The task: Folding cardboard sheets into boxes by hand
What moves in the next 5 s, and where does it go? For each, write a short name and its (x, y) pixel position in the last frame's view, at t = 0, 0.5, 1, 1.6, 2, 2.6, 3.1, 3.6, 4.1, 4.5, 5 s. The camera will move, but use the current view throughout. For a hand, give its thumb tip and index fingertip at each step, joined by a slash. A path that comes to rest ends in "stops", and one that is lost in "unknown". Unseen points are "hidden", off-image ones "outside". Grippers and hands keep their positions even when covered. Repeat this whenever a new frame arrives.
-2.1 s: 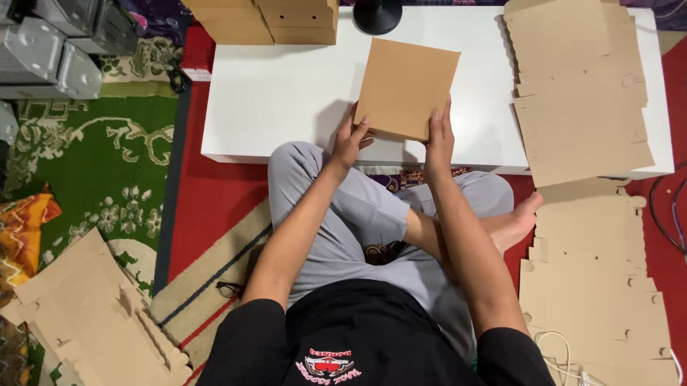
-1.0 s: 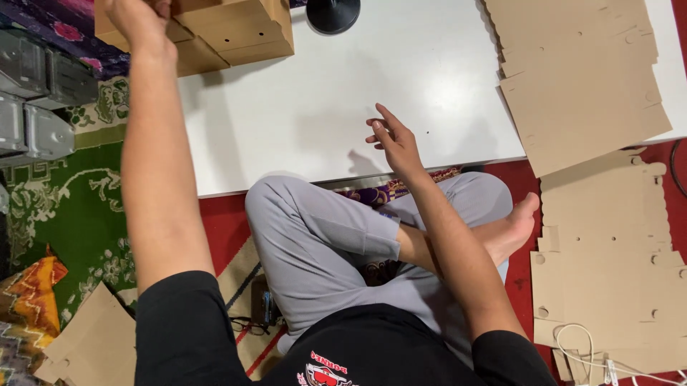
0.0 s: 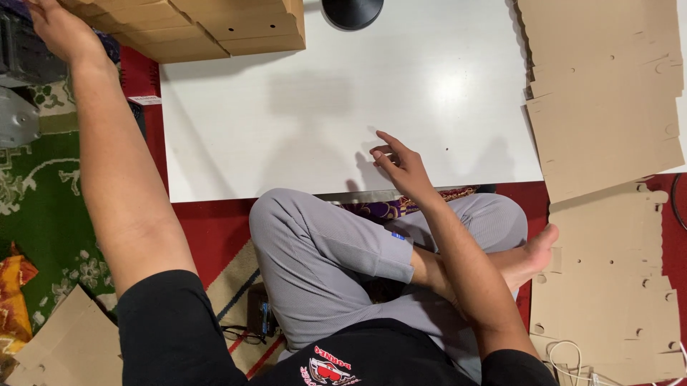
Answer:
folded brown cardboard box: (102, 5) outside stops
die-cut brown cardboard sheet: (601, 91) (601, 91) (601, 91) (611, 115) (603, 107) (591, 119) (587, 106) (581, 104) (533, 120) (461, 151) (436, 121)
left hand: outside (41, 21)/(26, 22) (336, 154)/(318, 132) (400, 184)/(394, 155) (398, 180)/(392, 155) (398, 180)/(391, 156) (396, 178)/(391, 154) (392, 183)/(388, 160) (373, 192)/(369, 172) (393, 220)/(384, 189) (348, 149)/(347, 138)
right hand: (376, 152)/(376, 132) (375, 154)/(375, 132) (403, 153)/(408, 129) (525, 171)/(557, 146) (534, 158)/(549, 146) (489, 183)/(521, 161) (479, 193)/(506, 152) (512, 179)/(516, 170) (476, 163)/(487, 140) (406, 208)/(399, 177) (432, 176)/(432, 154)

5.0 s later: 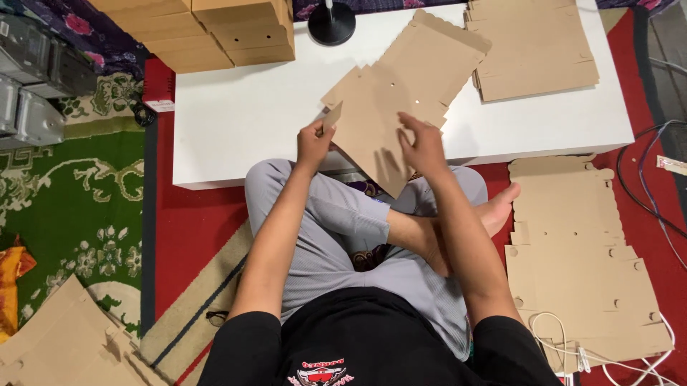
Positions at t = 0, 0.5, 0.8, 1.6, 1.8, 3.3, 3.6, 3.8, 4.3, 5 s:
die-cut brown cardboard sheet: (401, 96) (377, 91) (377, 83) (384, 96) (392, 100) (382, 99) (389, 108) stops
left hand: (333, 126)/(333, 119) (317, 111)/(315, 105) (327, 119)/(323, 116) (315, 116)/(325, 117) (343, 132)/(336, 124) (328, 131)/(322, 119) (329, 124)/(310, 111) (337, 121)/(324, 114) (346, 140)/(322, 119) (338, 144)/(319, 125)
right hand: (399, 131)/(397, 113) (411, 154)/(416, 142) (410, 133)/(423, 111) (382, 138)/(382, 138) (388, 135)/(394, 138) (371, 159)/(360, 128) (381, 141)/(375, 125) (377, 138)/(372, 121) (366, 139)/(364, 134) (386, 145)/(388, 142)

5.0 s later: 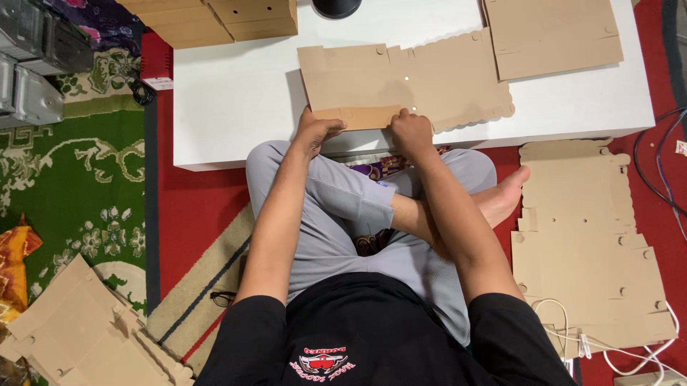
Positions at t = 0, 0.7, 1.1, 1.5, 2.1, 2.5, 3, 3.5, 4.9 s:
die-cut brown cardboard sheet: (406, 88) (400, 88) (395, 86) (392, 95) (390, 95) (377, 96) (377, 95) (379, 96) (370, 99)
left hand: (347, 126)/(327, 106) (332, 117)/(308, 103) (322, 118)/(284, 95) (355, 133)/(370, 105) (373, 151)/(376, 129) (377, 156)/(381, 131) (377, 159)/(384, 133) (374, 153)/(383, 133) (382, 158)/(393, 125)
right hand: (396, 128)/(398, 125) (400, 134)/(397, 116) (412, 118)/(410, 105) (391, 129)/(388, 118) (383, 134)/(383, 132) (390, 130)/(398, 128) (391, 131)/(398, 130) (397, 131)/(402, 128) (401, 119)/(408, 112)

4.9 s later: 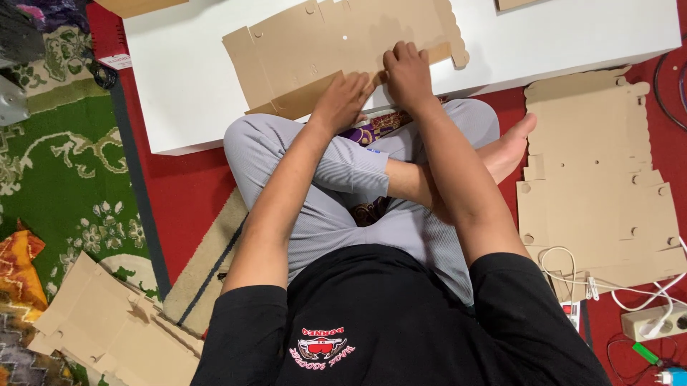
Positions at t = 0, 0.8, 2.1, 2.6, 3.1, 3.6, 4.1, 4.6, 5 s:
die-cut brown cardboard sheet: (346, 51) (346, 48) (346, 49) (342, 50) (340, 49) (338, 51) (315, 61) (309, 64) (301, 64)
left hand: (367, 119)/(375, 79) (366, 119)/(377, 82) (361, 120)/(376, 84) (358, 122)/(373, 84) (357, 121)/(371, 83) (362, 113)/(371, 83) (365, 105)/(348, 91) (362, 102)/(352, 83) (356, 92)/(349, 88)
right hand: (384, 72)/(390, 63) (403, 72)/(410, 70) (390, 76)/(396, 74) (385, 77)/(392, 77) (412, 67)/(419, 63) (408, 75)/(414, 61) (424, 99)/(414, 63) (427, 91)/(416, 81) (417, 92)/(409, 84)

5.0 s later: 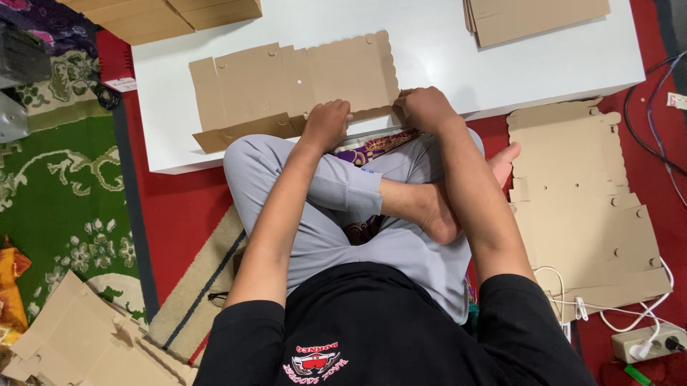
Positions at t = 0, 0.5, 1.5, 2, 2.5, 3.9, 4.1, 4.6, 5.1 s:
die-cut brown cardboard sheet: (301, 91) (295, 93) (381, 56) (396, 54) (396, 57) (384, 54) (385, 56) (390, 58) (390, 59)
left hand: (351, 117)/(345, 114) (343, 108)/(340, 111) (328, 95)/(312, 74) (341, 111)/(341, 110) (296, 77)/(293, 76) (309, 98)/(297, 81) (316, 105)/(313, 75) (326, 104)/(334, 88) (333, 107)/(328, 93)
right hand: (408, 119)/(400, 111) (393, 91)/(399, 84) (443, 53)/(445, 33) (398, 106)/(382, 76) (394, 103)/(384, 103) (418, 96)/(405, 96) (419, 97)/(407, 93) (414, 100)/(403, 91) (414, 95)/(404, 83)

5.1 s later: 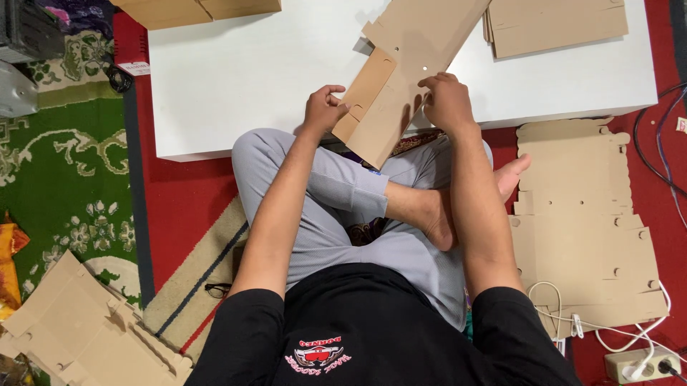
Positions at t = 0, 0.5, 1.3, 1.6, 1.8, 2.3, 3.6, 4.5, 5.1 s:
die-cut brown cardboard sheet: (409, 62) (406, 65) (401, 54) (402, 73) (398, 73) (359, 88) (344, 230) (357, 182) (378, 171)
left hand: (347, 106)/(343, 91) (351, 105)/(348, 101) (342, 111)/(346, 114) (339, 127)/(338, 133) (328, 128)/(329, 131) (302, 121)/(308, 124) (337, 287)/(348, 281) (371, 237)/(384, 208) (361, 237)/(365, 193)
right hand: (430, 100)/(421, 87) (411, 98)/(405, 85) (375, 109)/(368, 99) (375, 112)/(377, 105) (391, 100)/(392, 99) (374, 124)/(362, 96) (444, 258)/(450, 244) (388, 242)/(385, 231) (376, 232)/(414, 192)

